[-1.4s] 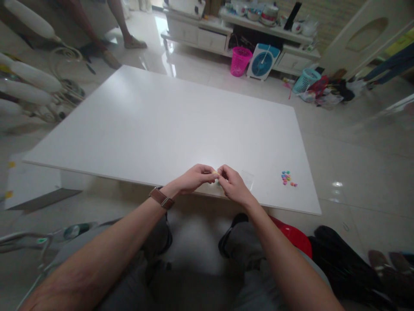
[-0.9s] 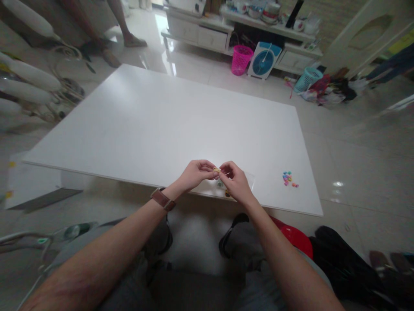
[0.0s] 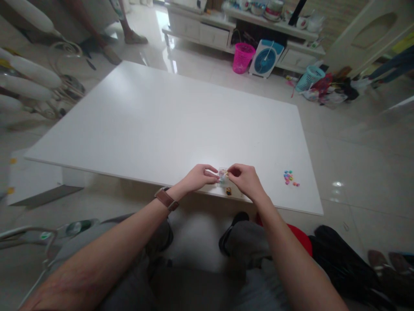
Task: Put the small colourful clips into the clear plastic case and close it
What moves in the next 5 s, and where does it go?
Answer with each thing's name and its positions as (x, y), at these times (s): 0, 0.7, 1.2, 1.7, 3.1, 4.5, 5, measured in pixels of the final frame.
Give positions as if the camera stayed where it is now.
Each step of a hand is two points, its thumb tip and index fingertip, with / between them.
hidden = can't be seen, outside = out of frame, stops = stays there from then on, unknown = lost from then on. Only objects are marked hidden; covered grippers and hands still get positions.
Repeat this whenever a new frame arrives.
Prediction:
small yellow clip: (227, 174) (229, 180) (228, 182) (228, 182) hidden hidden hidden
clear plastic lid: (250, 181) (250, 181) (250, 181) (249, 186) (221, 182) stops
left hand: (220, 182)/(220, 175) (214, 174)/(216, 174) (214, 176)/(216, 176) (212, 188)/(222, 184) (212, 188)/(219, 172) (214, 190)/(218, 178) (213, 190)/(219, 179)
right hand: (228, 174)/(226, 175) (232, 177)/(229, 179) (244, 176)/(240, 172) (245, 184)/(242, 172) (227, 189)/(223, 171) (227, 192)/(224, 176) (226, 192)/(225, 177)

